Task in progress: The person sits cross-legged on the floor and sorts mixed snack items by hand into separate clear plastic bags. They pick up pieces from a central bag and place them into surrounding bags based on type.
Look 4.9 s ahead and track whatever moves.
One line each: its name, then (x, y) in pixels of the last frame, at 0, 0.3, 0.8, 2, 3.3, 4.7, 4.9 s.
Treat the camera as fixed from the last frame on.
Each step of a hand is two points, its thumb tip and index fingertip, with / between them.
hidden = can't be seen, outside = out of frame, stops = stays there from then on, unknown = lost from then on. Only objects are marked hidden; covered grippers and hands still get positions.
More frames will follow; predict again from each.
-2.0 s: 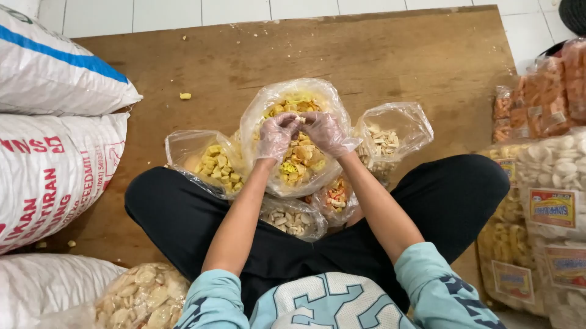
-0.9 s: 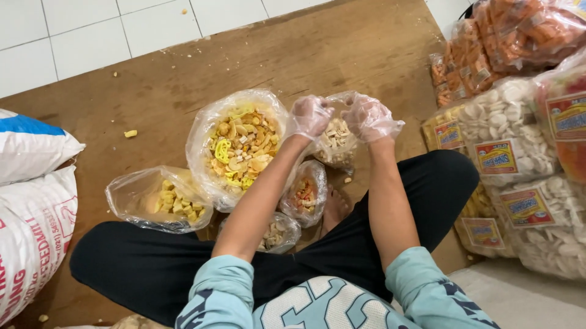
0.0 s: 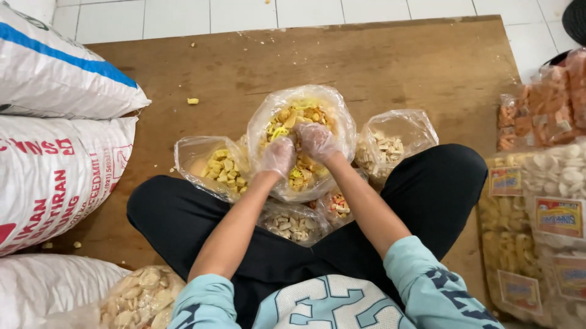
left hand: (292, 151)/(291, 156) (292, 150)/(294, 157) (298, 147)/(299, 146) (306, 129)/(306, 123) (317, 134)/(314, 128) (311, 124)/(310, 123) (307, 126)/(310, 127)
right hand: (302, 132)/(297, 139) (300, 131)/(294, 135) (302, 130)/(304, 130) (299, 133)/(301, 122) (309, 134)/(311, 122) stops

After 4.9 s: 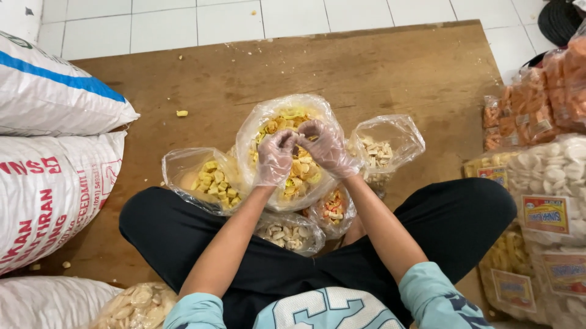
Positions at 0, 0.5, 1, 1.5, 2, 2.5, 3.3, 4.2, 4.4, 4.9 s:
small white cracker piece: (298, 134) (298, 137) (300, 136) (344, 133) hidden hidden hidden hidden hidden hidden
left hand: (294, 137)/(297, 139) (298, 136)/(296, 140) (297, 137)/(299, 140) (346, 134)/(344, 133) (394, 137)/(395, 137) (290, 133)/(290, 133) (285, 164)/(285, 170) (266, 168)/(267, 172) (269, 168)/(272, 167) (277, 144)/(277, 137)
right hand: (291, 138)/(296, 131) (291, 142)/(297, 132) (294, 145)/(299, 135) (343, 141)/(344, 133) (400, 137)/(404, 129) (319, 143)/(320, 139) (287, 144)/(289, 147) (275, 148)/(269, 144) (276, 146)/(282, 147) (284, 136)/(278, 129)

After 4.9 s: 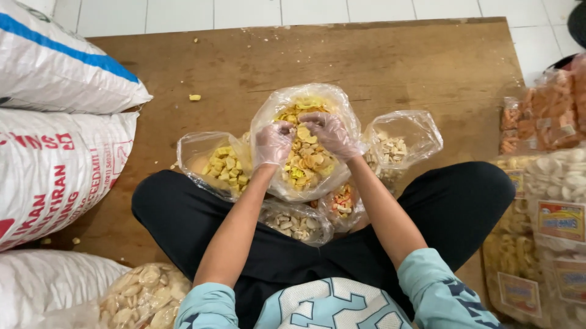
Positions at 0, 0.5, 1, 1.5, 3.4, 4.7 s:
small white cracker piece: (299, 123) (321, 127) (380, 115) hidden hidden hidden
left hand: (292, 132)/(293, 125) (320, 132)/(320, 121) (380, 122)/(380, 115) (414, 126)/(417, 119) (286, 150)/(287, 156) (284, 145)/(283, 147)
right hand: (302, 124)/(296, 116) (323, 130)/(325, 122) (377, 117)/(378, 111) (421, 122)/(427, 117) (327, 123)/(327, 117) (316, 121)/(336, 119)

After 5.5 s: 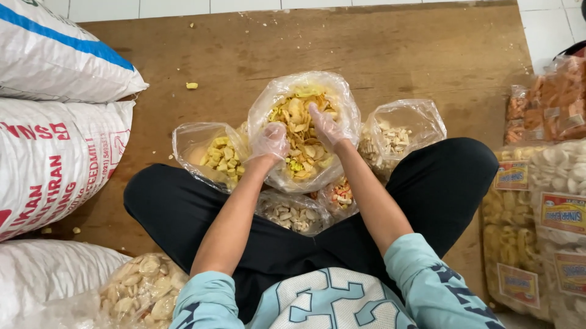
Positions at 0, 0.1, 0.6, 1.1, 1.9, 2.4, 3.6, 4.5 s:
left hand: (281, 146)/(279, 150) (283, 147)/(280, 149) (288, 137)/(282, 129) (283, 139)/(285, 150) (286, 137)/(288, 142) (292, 133)/(293, 134) (279, 127)/(280, 136) (276, 115)/(280, 123)
right hand: (301, 108)/(314, 118) (302, 107)/(315, 116) (333, 90)/(319, 93) (305, 128)/(298, 122) (314, 115)/(315, 107) (324, 110)/(320, 106) (317, 135)/(311, 138) (302, 122)/(307, 122)

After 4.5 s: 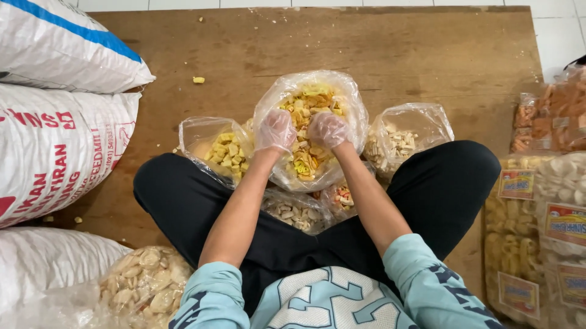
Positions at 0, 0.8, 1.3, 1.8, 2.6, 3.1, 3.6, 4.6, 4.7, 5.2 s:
left hand: (289, 116)/(293, 125) (293, 122)/(296, 128) (289, 122)/(288, 122) (289, 125)/(291, 132) (293, 141)/(293, 146) (311, 131)/(308, 134) (394, 118)/(388, 123) (315, 143)/(316, 146) (309, 142)/(309, 149) (288, 137)/(289, 142)
right hand: (313, 123)/(318, 124) (325, 118)/(330, 115) (309, 119)/(309, 114) (313, 127)/(308, 122) (318, 118)/(328, 122) (334, 118)/(329, 117) (391, 119)/(396, 115) (323, 111)/(321, 116) (320, 112)/(319, 116) (313, 128)/(315, 129)

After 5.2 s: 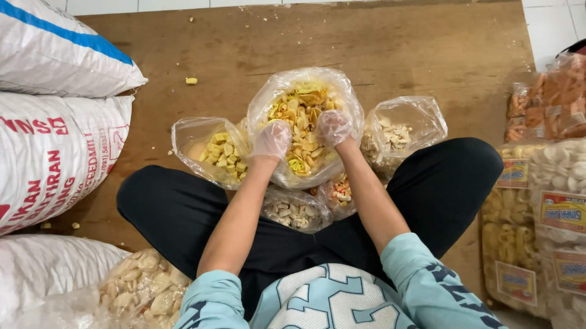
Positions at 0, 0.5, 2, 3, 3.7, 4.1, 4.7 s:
left hand: (282, 139)/(283, 144) (277, 137)/(279, 144) (281, 138)/(278, 140) (275, 138)/(277, 140) (287, 135)/(292, 135) (289, 136)/(294, 138) (291, 133)/(297, 133)
right hand: (306, 129)/(309, 130) (306, 139)/(309, 136) (289, 143)/(297, 144) (285, 142)/(290, 142) (297, 127)/(306, 137) (305, 139)/(303, 141) (305, 142)/(307, 145)

